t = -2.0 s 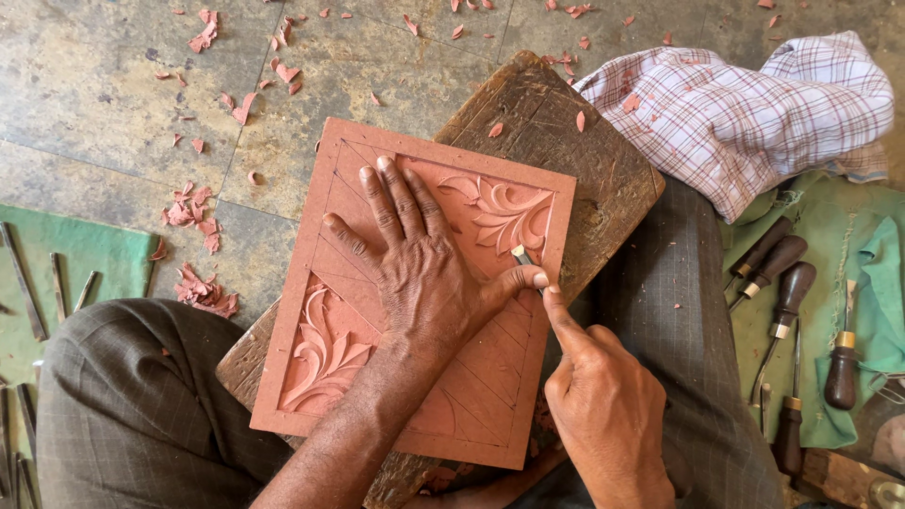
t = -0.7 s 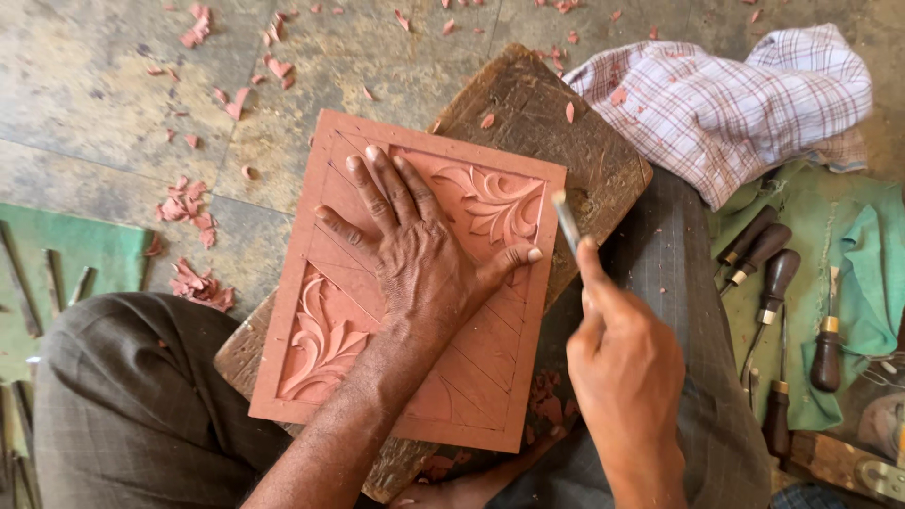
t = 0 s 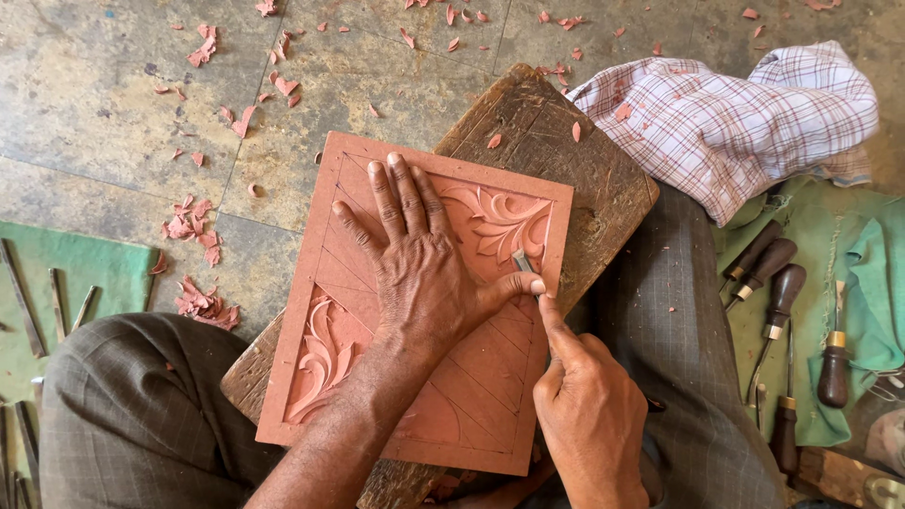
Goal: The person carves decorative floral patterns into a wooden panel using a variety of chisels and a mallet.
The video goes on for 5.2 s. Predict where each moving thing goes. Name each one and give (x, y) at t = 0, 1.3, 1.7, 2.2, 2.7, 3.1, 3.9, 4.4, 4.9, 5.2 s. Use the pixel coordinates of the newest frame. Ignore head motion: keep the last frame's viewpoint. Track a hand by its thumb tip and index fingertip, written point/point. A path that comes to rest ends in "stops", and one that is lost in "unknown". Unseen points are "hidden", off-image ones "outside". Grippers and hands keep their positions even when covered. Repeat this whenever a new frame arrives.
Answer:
flat steel carving chisel: (533, 279) (537, 279) (551, 263) (537, 276) (541, 273) (543, 270) (562, 261) (606, 231) (553, 266) (554, 261)
left hand: (542, 290)/(406, 174) (543, 264)/(406, 167) (548, 282)/(405, 168) (544, 272)/(410, 168) (547, 263)/(410, 167) (550, 258)/(406, 163) (562, 248)/(401, 161) (525, 221)/(400, 146) (557, 264)/(403, 163) (557, 253)/(402, 162)
right hand: (558, 354)/(549, 289) (549, 330)/(544, 277) (564, 328)/(565, 280) (552, 337)/(546, 280) (553, 326)/(547, 277) (554, 316)/(549, 272) (584, 292)/(568, 256) (626, 293)/(615, 250) (574, 307)/(562, 264) (575, 294)/(560, 252)

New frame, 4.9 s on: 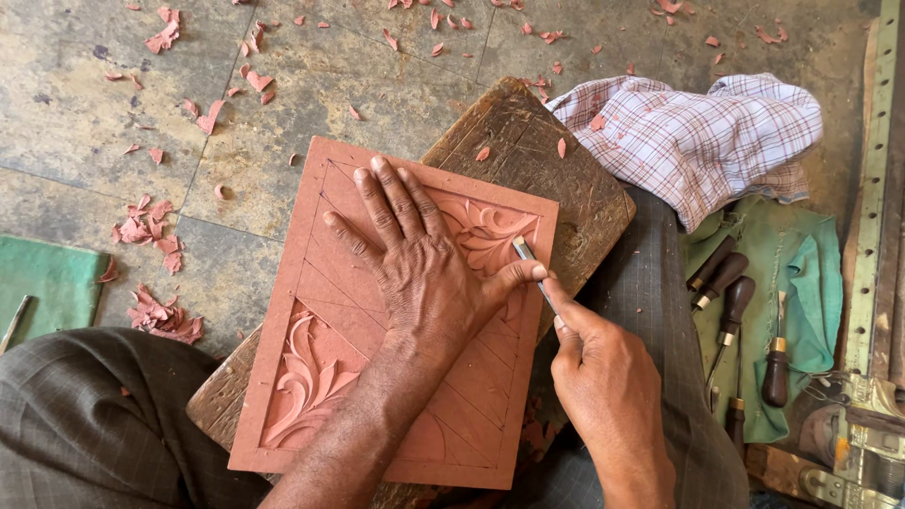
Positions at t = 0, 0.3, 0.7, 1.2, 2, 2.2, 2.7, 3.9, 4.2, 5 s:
flat steel carving chisel: (540, 283) (542, 279) (551, 275) (556, 246) (560, 312) (583, 318) (567, 324) (544, 322) (545, 322) (598, 333)
left hand: (545, 281)/(392, 174) (546, 271)/(392, 173) (554, 259)/(394, 169) (538, 268)/(396, 166) (511, 407)/(522, 379) (499, 366)/(495, 325) (495, 389)/(478, 401) (510, 357)/(478, 369) (513, 371)/(480, 386) (490, 349)/(450, 350)
right hand: (561, 324)/(549, 281) (563, 312)/(547, 269) (582, 314)/(561, 279) (597, 284)/(578, 248) (584, 371)/(580, 314) (601, 376)/(599, 324) (585, 383)/(584, 332) (561, 379)/(560, 323) (576, 389)/(566, 330) (605, 406)/(618, 356)

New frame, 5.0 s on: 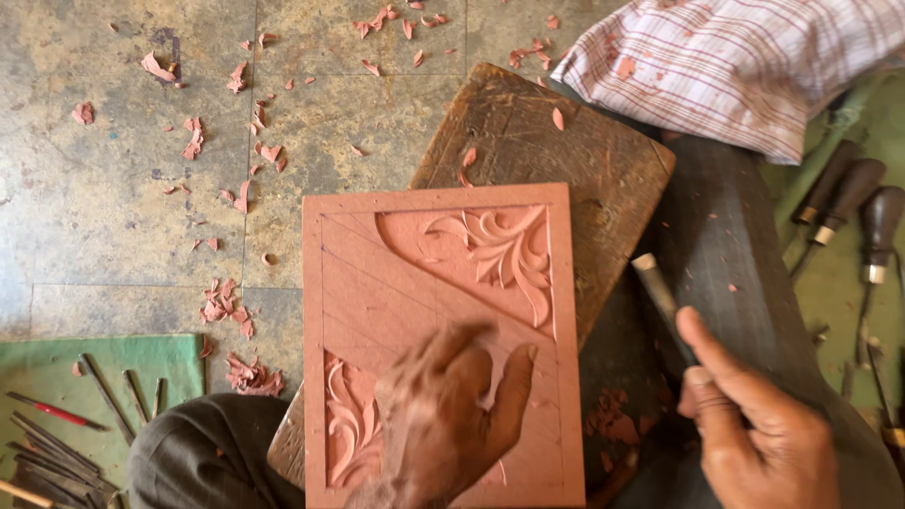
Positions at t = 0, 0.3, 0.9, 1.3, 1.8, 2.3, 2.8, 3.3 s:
flat steel carving chisel: (667, 304) (877, 404) outside outside (899, 434) (895, 426) (883, 412) (872, 406)
left hand: (524, 353)/(485, 361) (545, 412)/(491, 311) (577, 398)/(544, 402) (557, 402)/(519, 442) (567, 372)/(525, 395) (576, 392)/(534, 413) outside outside
right hand: (696, 388)/(697, 327) (872, 475)/outside (887, 493)/outside (891, 505)/outside (884, 483)/outside (879, 482)/outside (876, 490)/(904, 450) (868, 468)/(903, 429)

